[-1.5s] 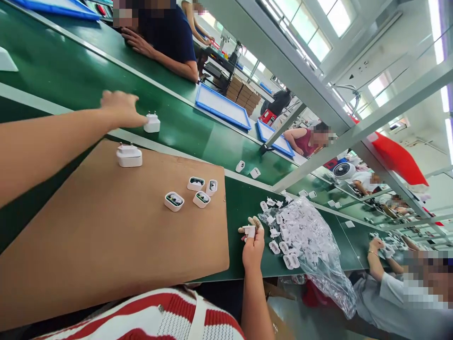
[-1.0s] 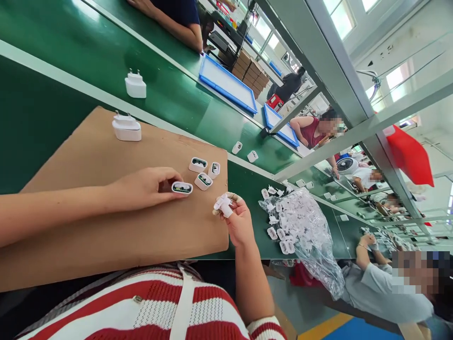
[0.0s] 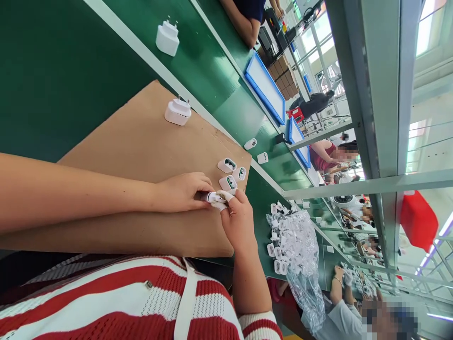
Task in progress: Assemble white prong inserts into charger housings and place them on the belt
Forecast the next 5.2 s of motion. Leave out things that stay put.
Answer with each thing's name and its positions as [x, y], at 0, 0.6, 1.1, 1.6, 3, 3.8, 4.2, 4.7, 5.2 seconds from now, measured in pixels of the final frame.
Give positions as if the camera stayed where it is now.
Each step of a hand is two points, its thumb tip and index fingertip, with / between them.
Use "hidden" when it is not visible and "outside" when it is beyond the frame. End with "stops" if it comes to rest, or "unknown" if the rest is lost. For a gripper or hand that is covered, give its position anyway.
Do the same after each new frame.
white charger housing: [211, 197] [210, 197] [217, 201] [226, 209] hidden [220, 87] stops
white charger housing: [251, 144] [251, 144] [251, 144] [251, 144] hidden [228, 201] [227, 200] [230, 194] [222, 102]
white prong insert: hidden hidden hidden hidden [263, 204] [232, 202] [228, 199] hidden hidden
left hand: [213, 205]/[211, 202] [213, 204]/[210, 203] [215, 203]/[212, 201] [218, 208]/[217, 193] unknown
right hand: [224, 203]/[216, 199] [224, 203]/[219, 210] [218, 203]/[215, 201] [226, 201]/[241, 184] [264, 203]/[263, 198] [237, 210]/[231, 198] [233, 207]/[226, 207] [251, 202]/[261, 186] [273, 207]/[274, 202]

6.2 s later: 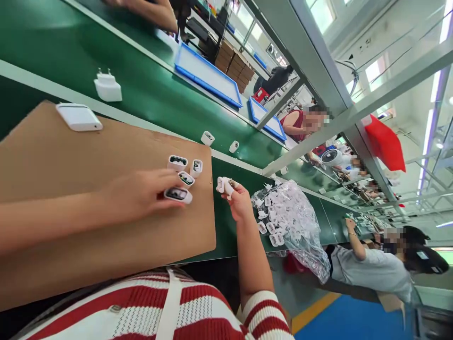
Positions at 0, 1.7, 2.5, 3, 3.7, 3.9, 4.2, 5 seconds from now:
white charger housing: [178, 195] [170, 199] [171, 108] [109, 90] stops
white prong insert: [224, 185] [189, 197] hidden hidden hidden hidden hidden hidden
white charger housing: [207, 138] [207, 138] [207, 138] [137, 100] [188, 203] [189, 202] [188, 204] [178, 122]
white prong insert: hidden hidden hidden [241, 178] [195, 201] [195, 203] [196, 203] hidden
left hand: [183, 195]/[177, 186] [185, 206]/[187, 202] [181, 118]/[174, 117] [156, 97]/[135, 103] [192, 207]/[194, 205] [192, 208]/[192, 208] [193, 208]/[188, 211] [185, 127]/[171, 127]
right hand: [221, 183]/[223, 180] [190, 204]/[188, 206] [261, 188]/[259, 184] [242, 175]/[241, 171] [199, 204]/[192, 194] [199, 207]/[186, 199] [204, 207]/[188, 205] [271, 185]/[272, 180]

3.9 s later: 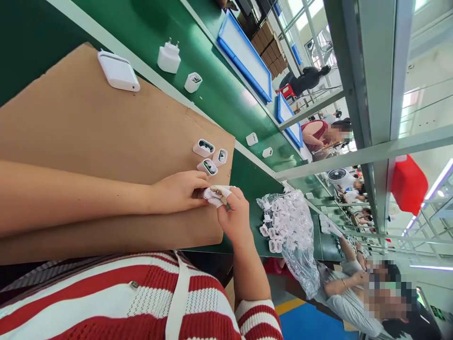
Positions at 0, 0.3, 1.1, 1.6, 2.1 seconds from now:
white charger housing: [210, 194] [208, 196] [222, 110] [201, 85] hidden
white charger housing: [193, 82] [193, 82] [193, 82] [198, 90] [202, 98]
white prong insert: hidden hidden hidden [282, 186] [265, 193]
left hand: [212, 200]/[208, 199] [212, 200]/[205, 201] [224, 116]/[208, 111] [207, 68]/[175, 57] [208, 118]/[205, 111]
right hand: [217, 200]/[207, 189] [220, 201]/[206, 195] [282, 192]/[283, 187] [279, 185]/[280, 182] [268, 190]/[265, 185]

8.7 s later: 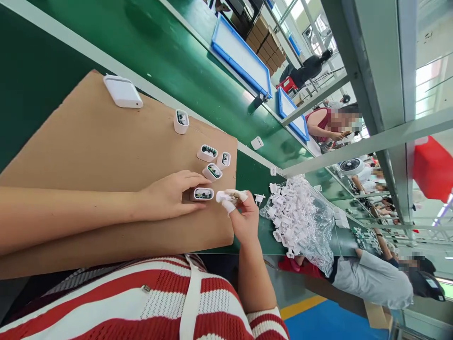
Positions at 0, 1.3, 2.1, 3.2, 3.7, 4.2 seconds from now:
white charger housing: [203, 194] [200, 193] hidden [137, 58] stops
white prong insert: [223, 197] [209, 189] hidden hidden hidden hidden
white prong insert: [248, 224] [248, 224] [257, 217] [223, 199] [222, 197] [220, 197]
white charger housing: [257, 143] [257, 143] [257, 143] [216, 198] stops
left hand: [205, 202]/[212, 187] [205, 198]/[204, 194] [229, 114]/[226, 65] [218, 203]/[217, 201] [218, 203]/[211, 205] [218, 204]/[211, 205]
right hand: [221, 199]/[224, 192] [209, 194]/[205, 190] [250, 214]/[256, 208] [230, 203]/[224, 192] [230, 200]/[221, 200] [228, 201]/[221, 208]

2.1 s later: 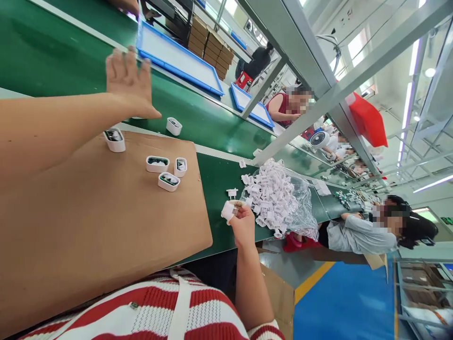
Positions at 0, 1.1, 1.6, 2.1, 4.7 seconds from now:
white prong insert: [229, 211] [185, 204] [184, 203] [183, 204] hidden
white charger housing: [173, 126] [181, 206] [184, 206] [186, 207] [125, 102]
white charger housing: [258, 153] [258, 153] [258, 153] [258, 153] [199, 190]
left hand: [172, 118]/[148, 67] [181, 209]/[182, 209] [181, 210]/[177, 215] [181, 211]/[177, 214] [205, 195]/[211, 190]
right hand: [220, 210]/[228, 203] [195, 205]/[184, 198] [195, 203]/[185, 207] [194, 205]/[188, 214] [223, 194]/[224, 190]

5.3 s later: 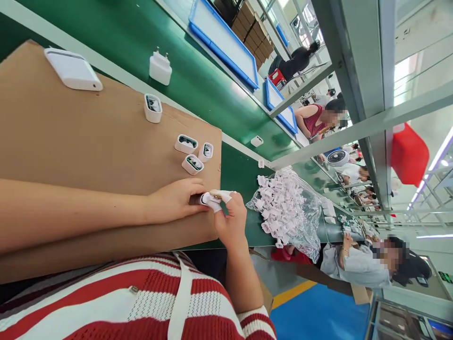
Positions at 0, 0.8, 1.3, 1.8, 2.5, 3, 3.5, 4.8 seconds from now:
white charger housing: [207, 199] [204, 198] [205, 198] [223, 190] hidden hidden [198, 91] [198, 91]
white charger housing: [257, 141] [257, 141] [257, 141] [257, 141] [257, 141] [224, 161] [182, 187] [201, 195]
white prong insert: hidden hidden hidden [261, 182] [252, 176] [243, 174] [251, 188] [206, 197]
left hand: [211, 205]/[205, 205] [211, 205]/[206, 205] [210, 205]/[203, 206] [216, 183]/[219, 179] [236, 111]/[223, 75] unknown
right hand: [218, 202]/[210, 193] [216, 202]/[207, 195] [217, 205]/[209, 203] [254, 180]/[260, 174] [249, 171]/[251, 170] [239, 177]/[246, 170] [248, 183]/[246, 180] [216, 203]/[204, 192]

